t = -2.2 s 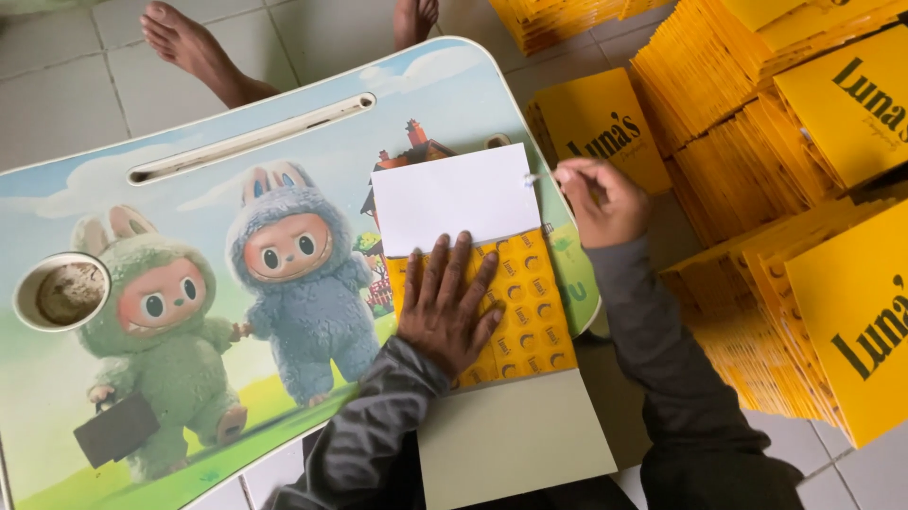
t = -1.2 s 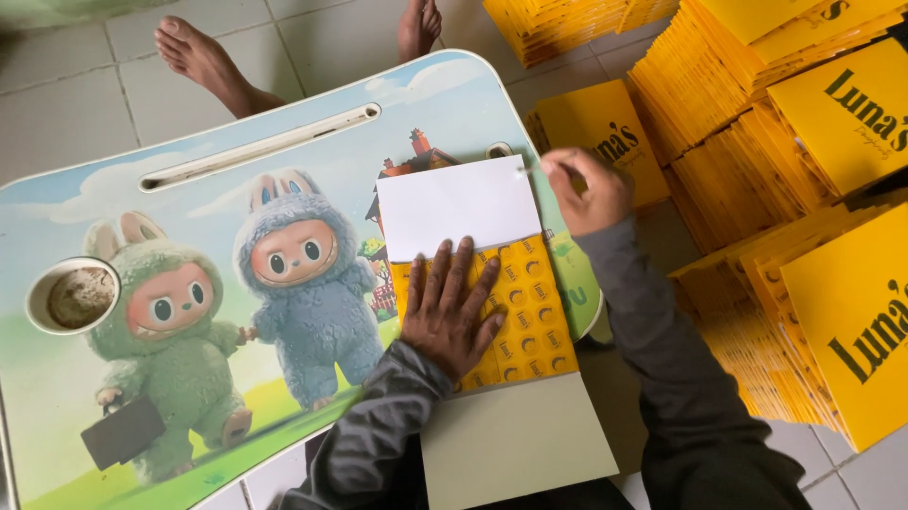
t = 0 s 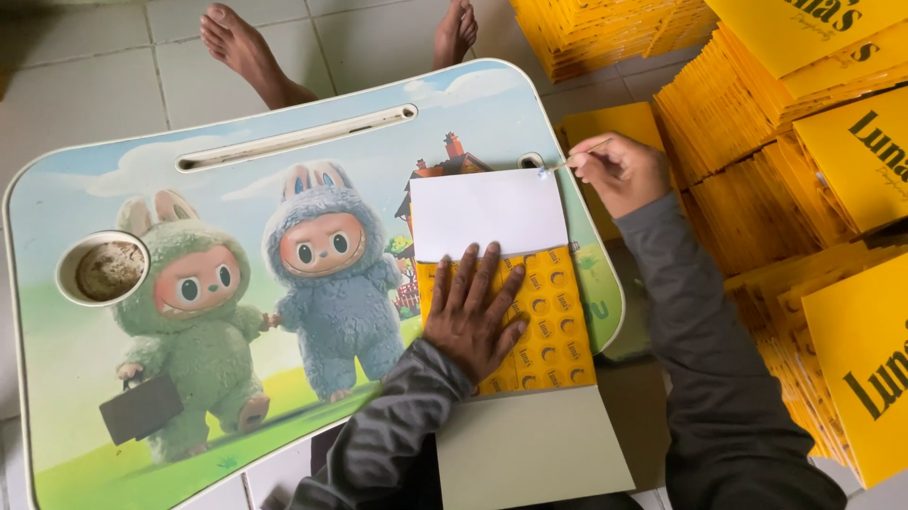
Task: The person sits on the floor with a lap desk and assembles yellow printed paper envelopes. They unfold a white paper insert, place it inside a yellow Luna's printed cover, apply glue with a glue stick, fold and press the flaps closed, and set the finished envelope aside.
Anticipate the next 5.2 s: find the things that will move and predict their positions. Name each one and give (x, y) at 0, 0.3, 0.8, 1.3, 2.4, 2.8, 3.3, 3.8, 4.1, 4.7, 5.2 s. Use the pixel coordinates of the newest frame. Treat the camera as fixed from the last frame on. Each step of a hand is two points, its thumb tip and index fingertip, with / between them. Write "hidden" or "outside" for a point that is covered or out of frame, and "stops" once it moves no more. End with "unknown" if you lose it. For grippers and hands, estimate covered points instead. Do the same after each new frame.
yellow printed envelope with white flaps: (506, 323) (506, 324) (506, 323) (504, 325) (505, 327) (506, 327) (504, 322) (499, 310) (499, 307) (494, 309) (502, 324)
thin glue applicator stick: (565, 166) (502, 170) (461, 174) (468, 179) (433, 194) (436, 180) (543, 207) (632, 303) (625, 304) (660, 313) (498, 242)
right hand: (576, 158)/(573, 148) (506, 161)/(501, 151) (468, 171)/(458, 166) (474, 181)/(464, 175) (433, 195)/(424, 191) (438, 186)/(427, 178) (572, 220)/(568, 207) (633, 304)/(638, 305) (634, 302)/(638, 305) (672, 308)/(670, 313) (515, 243)/(518, 235)

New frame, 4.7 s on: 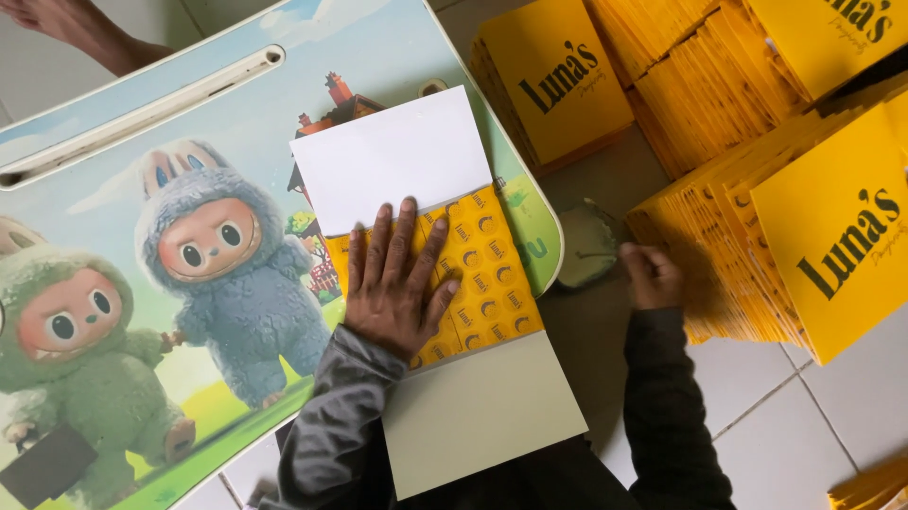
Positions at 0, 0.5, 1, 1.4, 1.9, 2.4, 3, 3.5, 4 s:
yellow printed envelope with white flaps: (433, 283) (441, 298) (448, 297) (449, 299) (450, 297) (451, 296) (451, 296) (447, 301) (455, 303)
thin glue applicator stick: (616, 252) (419, 212) (337, 156) (358, 202) (337, 174) (346, 208) (357, 222) (531, 249) (531, 264)
left hand: (457, 279)/(444, 219) (467, 291)/(453, 235) (464, 294)/(453, 243) (463, 294)/(450, 243) (464, 293)/(453, 248) (466, 294)/(450, 257) (462, 292)/(452, 243) (468, 295)/(449, 244) (380, 115)/(381, 133)
right hand: (627, 246)/(626, 250) (437, 210)/(439, 200) (347, 155)/(341, 145) (372, 202)/(362, 193) (343, 174)/(341, 164) (354, 201)/(351, 194) (364, 210)/(363, 205) (560, 234)/(546, 243) (559, 240)/(545, 254)

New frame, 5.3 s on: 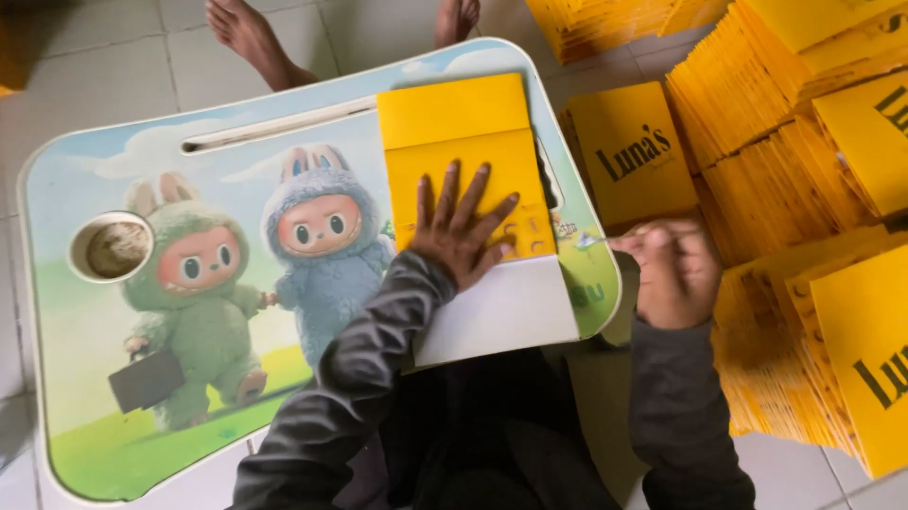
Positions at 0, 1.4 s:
thin glue applicator stick: (609, 239) (587, 329)
left hand: (514, 250)/(517, 194) (518, 283)/(508, 185)
right hand: (663, 234)/(652, 232) (604, 337)/(594, 329)

